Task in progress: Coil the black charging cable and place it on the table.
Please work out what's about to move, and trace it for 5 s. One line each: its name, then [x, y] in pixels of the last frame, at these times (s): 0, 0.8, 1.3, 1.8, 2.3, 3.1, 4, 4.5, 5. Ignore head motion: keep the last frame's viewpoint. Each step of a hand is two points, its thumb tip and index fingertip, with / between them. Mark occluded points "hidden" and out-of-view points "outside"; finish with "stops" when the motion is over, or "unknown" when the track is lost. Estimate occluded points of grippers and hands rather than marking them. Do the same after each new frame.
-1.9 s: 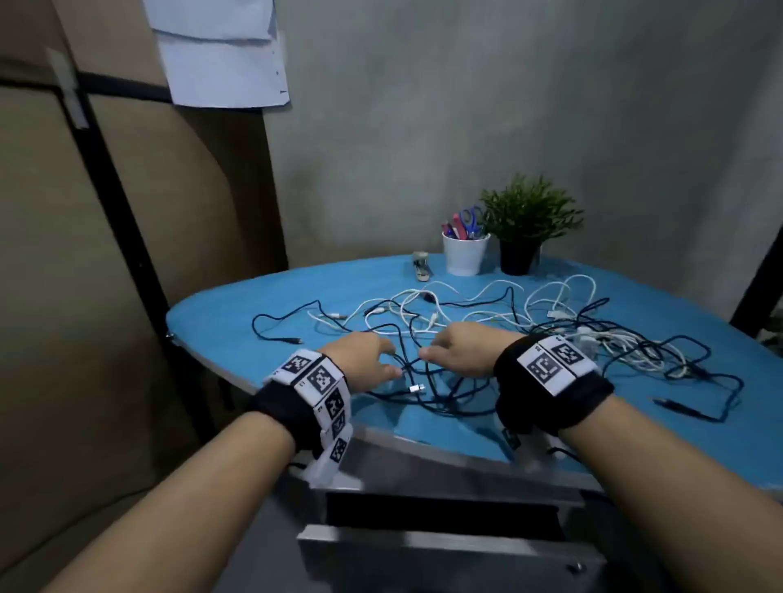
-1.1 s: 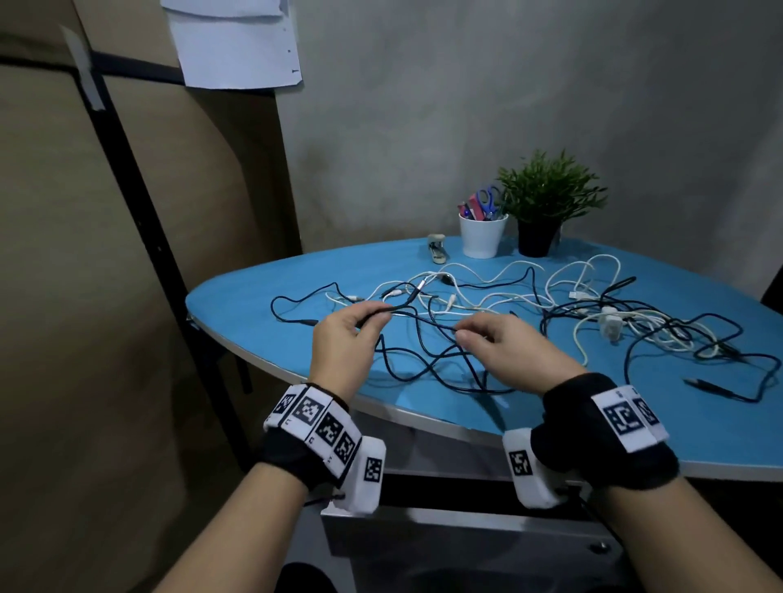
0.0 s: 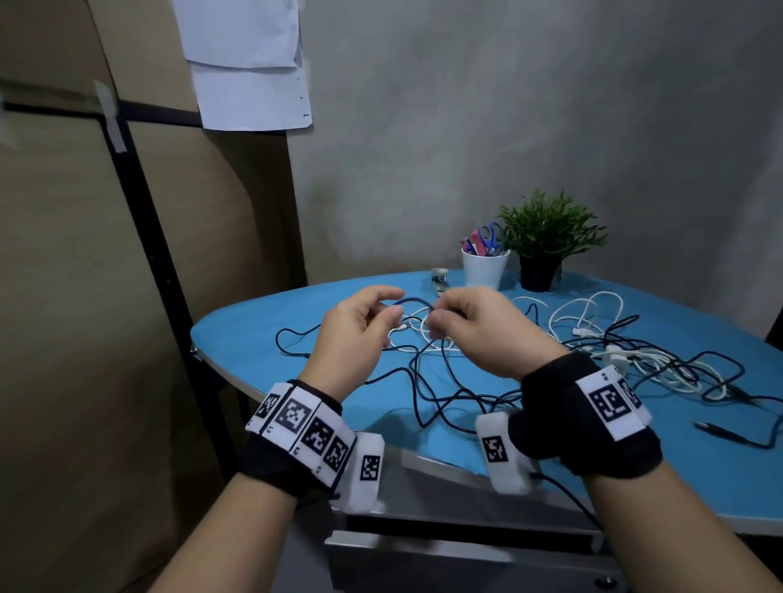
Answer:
black charging cable with white adapter: [440, 394] [471, 394] [466, 386] [484, 369] [500, 306] [479, 319] [501, 333] [504, 323] [530, 306]
left hand: [399, 302]/[407, 291] [421, 340]/[426, 346] [420, 327]/[429, 336] [453, 326]/[459, 334] [430, 301]/[427, 310] [457, 262]/[462, 257] [465, 328]/[467, 334] [450, 274]/[444, 277] [479, 342]/[474, 351]
right hand: [429, 311]/[428, 325] [513, 288]/[494, 279] [492, 285]/[495, 325] [494, 288]/[488, 302] [521, 262]/[522, 296] [472, 286]/[485, 313] [517, 288]/[517, 304] [538, 245]/[536, 273] [565, 242]/[552, 243]

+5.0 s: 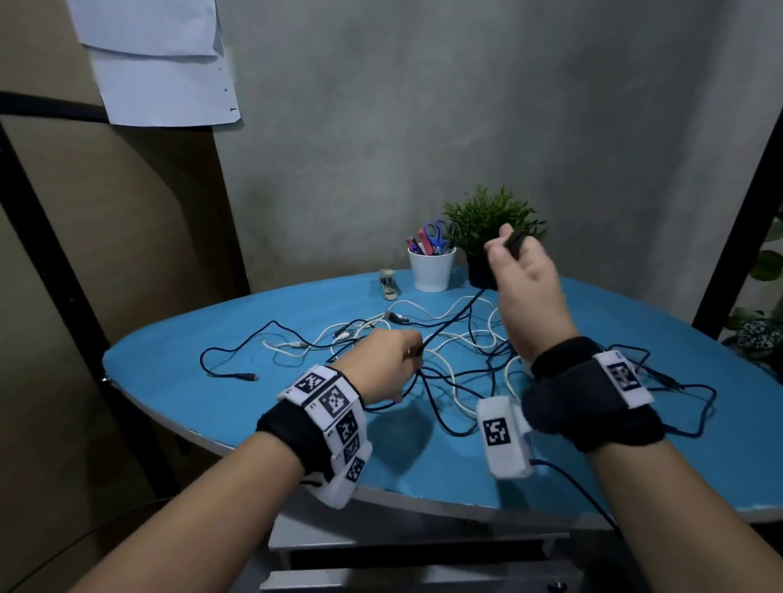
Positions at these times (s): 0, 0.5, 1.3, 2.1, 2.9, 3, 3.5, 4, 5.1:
black charging cable with white adapter: [465, 312] [436, 272] [465, 305] [453, 290] [446, 306] [444, 302] [472, 251] [404, 313] [409, 302]
left hand: [416, 353]/[412, 363] [407, 246]/[410, 238] [410, 335]/[413, 347] [393, 370]/[390, 380] [372, 277]/[378, 296] [365, 283]/[373, 299] [372, 358]/[375, 367] [373, 260]/[380, 274] [411, 290]/[418, 289]
right hand: [495, 242]/[483, 244] [438, 272]/[445, 299] [500, 252]/[499, 252] [509, 242]/[500, 256] [467, 283]/[462, 308] [473, 273]/[468, 299] [500, 214]/[486, 218] [409, 274]/[415, 307] [419, 266]/[420, 290]

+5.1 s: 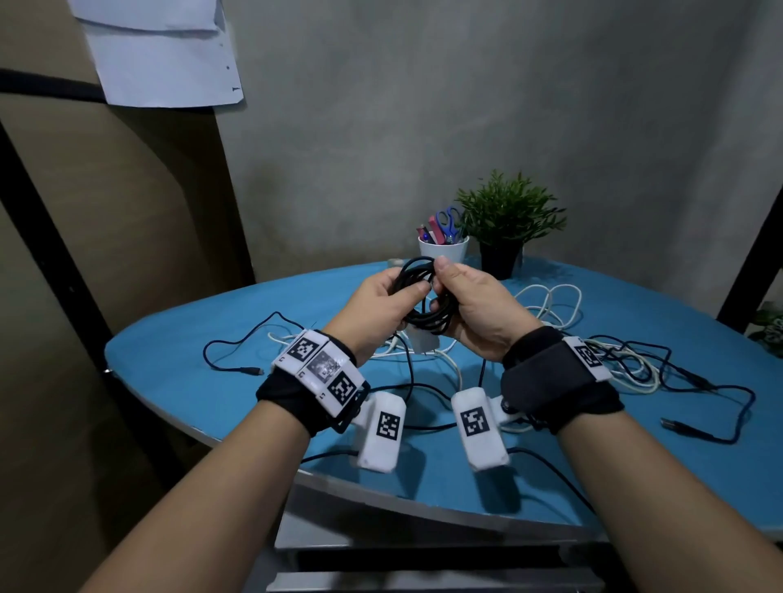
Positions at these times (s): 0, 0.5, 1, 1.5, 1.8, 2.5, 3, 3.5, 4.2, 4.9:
black charging cable with white adapter: [425, 296] [428, 319] [435, 304] [429, 314] [428, 311] [427, 336] [411, 318] [415, 329] [431, 313] [415, 288]
left hand: [426, 282]/[433, 282] [417, 282]/[431, 314] [408, 327]/[418, 334] [415, 270]/[430, 310] [413, 285]/[417, 310] [418, 307]/[410, 341] [399, 290]/[393, 316] [405, 298]/[399, 323] [414, 285]/[422, 306] [394, 268]/[399, 295]
right hand: [436, 257]/[437, 284] [434, 293]/[418, 293] [443, 279]/[426, 274] [439, 283]/[425, 273] [438, 288]/[422, 284] [463, 263]/[451, 280] [432, 286]/[424, 290] [421, 308]/[422, 303] [424, 284]/[430, 274] [438, 317]/[421, 284]

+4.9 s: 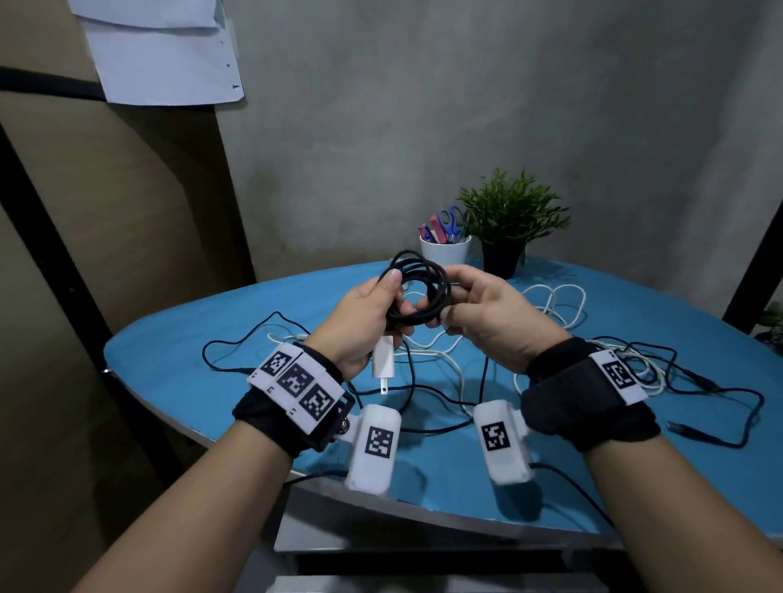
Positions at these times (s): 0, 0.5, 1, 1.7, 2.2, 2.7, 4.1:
black charging cable with white adapter: [416, 289] [412, 324] [409, 319] [427, 300] [411, 326] [415, 330] [420, 338]
left hand: [395, 268]/[400, 296] [414, 283]/[391, 318] [402, 289]/[382, 313] [404, 272]/[410, 299] [403, 264]/[417, 317] [411, 307]/[415, 316] [400, 309]/[408, 335]
right hand: [439, 318]/[422, 285] [461, 293]/[456, 298] [432, 294]/[438, 296] [424, 295]/[436, 282] [424, 311]/[430, 303] [422, 312]/[427, 303] [432, 308]/[418, 300]

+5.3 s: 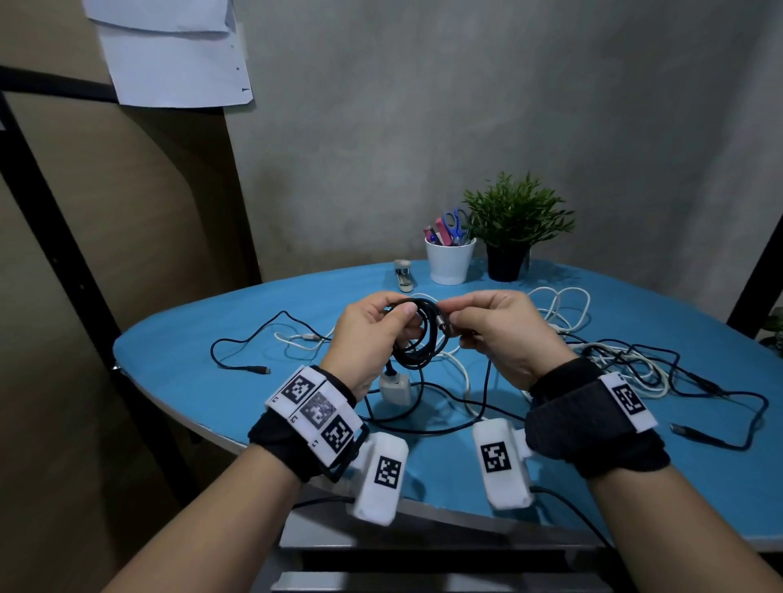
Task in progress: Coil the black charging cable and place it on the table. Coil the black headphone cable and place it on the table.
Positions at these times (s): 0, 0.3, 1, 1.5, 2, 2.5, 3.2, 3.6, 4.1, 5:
black charging cable with white adapter: [420, 333] [420, 335] [434, 337] [427, 333] [426, 330] [415, 324] [390, 315] [298, 316] [225, 392] [221, 372]
left hand: [411, 305]/[420, 304] [414, 306]/[420, 308] [429, 314]/[433, 313] [419, 312]/[419, 315] [418, 309]/[416, 313] [401, 295]/[407, 297] [394, 350]/[393, 329] [283, 337]/[285, 337] [243, 405]/[239, 375] [228, 388]/[219, 372]
right hand: [445, 316]/[436, 309] [438, 328]/[432, 312] [441, 330]/[440, 327] [437, 328]/[439, 301] [442, 290]/[438, 291] [444, 316]/[440, 314] [415, 309]/[421, 321] [335, 308]/[338, 313] [261, 388]/[258, 392] [296, 336]/[299, 336]

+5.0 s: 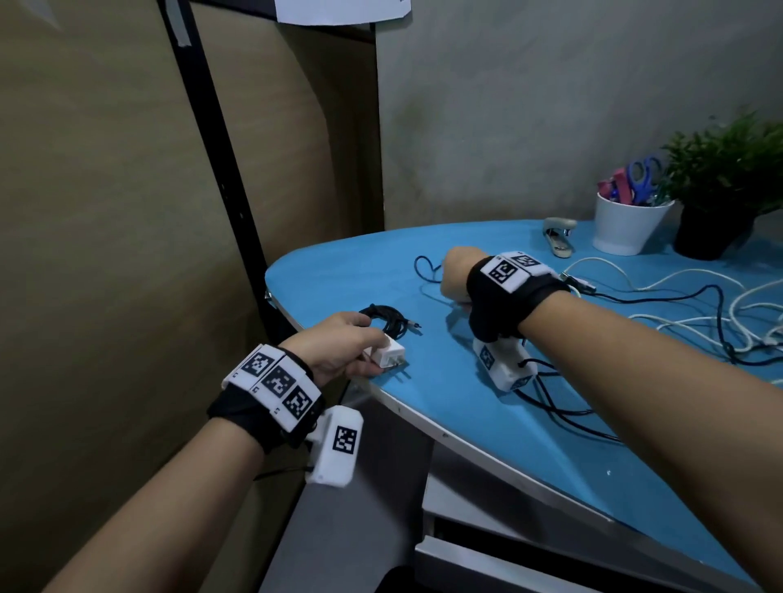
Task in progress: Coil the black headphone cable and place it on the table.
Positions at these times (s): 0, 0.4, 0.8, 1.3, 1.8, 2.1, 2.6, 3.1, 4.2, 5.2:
black charging cable with white adapter: [387, 324] [412, 305] [468, 326] stops
black headphone cable: [428, 269] [495, 244] [542, 292] [709, 302] [700, 340] [724, 310] [675, 342] [775, 281] [770, 283] [717, 311]
left hand: [387, 341]/[370, 320] [423, 329]/[413, 324] [508, 217]/[487, 171] [671, 348]/[671, 363] [631, 243]/[657, 256] [644, 341]/[661, 355] [676, 290]/[674, 292] [628, 322]/[630, 337] [661, 315]/[681, 326] [687, 288]/[670, 272]
right hand: [455, 295]/[457, 295] [512, 266]/[516, 266] [590, 222]/[595, 218] outside outside outside [720, 299]/[726, 325] outside outside outside

